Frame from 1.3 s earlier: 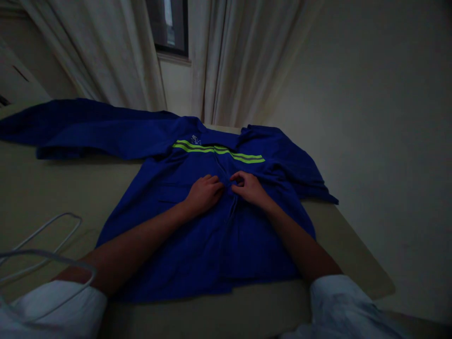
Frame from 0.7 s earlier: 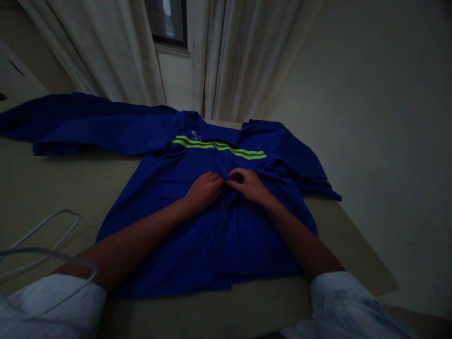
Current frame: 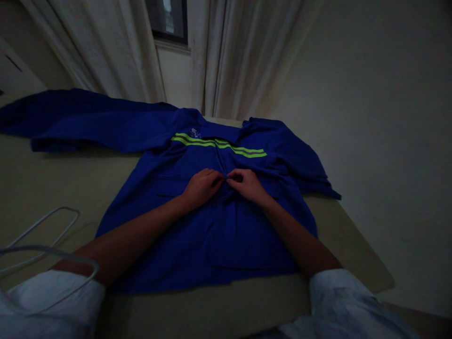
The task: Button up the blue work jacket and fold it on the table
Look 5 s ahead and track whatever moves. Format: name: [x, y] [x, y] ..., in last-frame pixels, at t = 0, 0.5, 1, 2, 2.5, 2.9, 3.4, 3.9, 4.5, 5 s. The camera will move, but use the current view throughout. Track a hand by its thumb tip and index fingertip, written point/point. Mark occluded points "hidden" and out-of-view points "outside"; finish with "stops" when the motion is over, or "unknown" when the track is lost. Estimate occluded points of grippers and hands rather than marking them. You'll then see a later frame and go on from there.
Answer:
left hand: [221, 181]/[223, 180] [221, 181]/[223, 181] [221, 179]/[221, 179] [222, 178]/[219, 174] [220, 174]/[217, 169] [221, 173]/[214, 167] [223, 174]/[215, 168] [215, 178]/[215, 175] [217, 214]/[222, 205] [221, 218]/[221, 215]
right hand: [227, 181]/[226, 180] [227, 180]/[226, 178] [226, 179]/[224, 178] [224, 179]/[223, 178] [223, 181]/[220, 183] [223, 182]/[221, 184] [222, 181]/[221, 177] [221, 183]/[222, 179] [225, 205]/[234, 200] [227, 216]/[238, 210]

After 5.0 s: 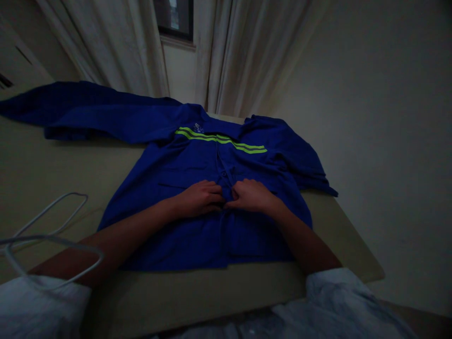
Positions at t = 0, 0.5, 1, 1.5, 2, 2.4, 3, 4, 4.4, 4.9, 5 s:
left hand: [221, 208]/[221, 206] [220, 203]/[220, 204] [220, 200]/[222, 201] [220, 202]/[223, 201] [220, 202]/[230, 190] [220, 202]/[226, 194] [221, 201]/[224, 196] [223, 201]/[219, 201] [223, 201]/[220, 199] stops
right hand: [226, 207]/[237, 202] [227, 206]/[233, 206] [232, 198]/[233, 192] [228, 200]/[230, 195] [228, 200]/[230, 184] [227, 199]/[230, 186] [232, 199]/[231, 197] [226, 199]/[230, 200] [228, 202]/[227, 199] [229, 196]/[229, 199] [230, 194]/[229, 197]

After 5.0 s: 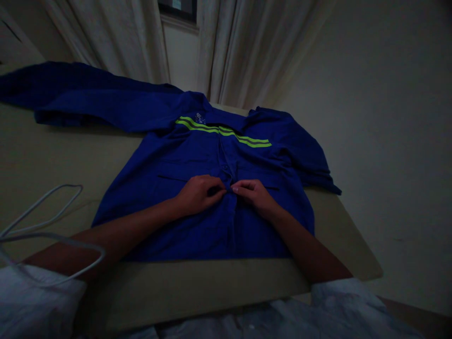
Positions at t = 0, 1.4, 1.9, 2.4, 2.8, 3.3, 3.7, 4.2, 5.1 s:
left hand: [223, 192]/[224, 192] [221, 192]/[222, 194] [228, 191]/[224, 190] [227, 188]/[224, 180] [225, 187]/[223, 179] [222, 190]/[224, 180] [227, 189]/[223, 181] [229, 189]/[223, 183] [230, 188]/[221, 185]

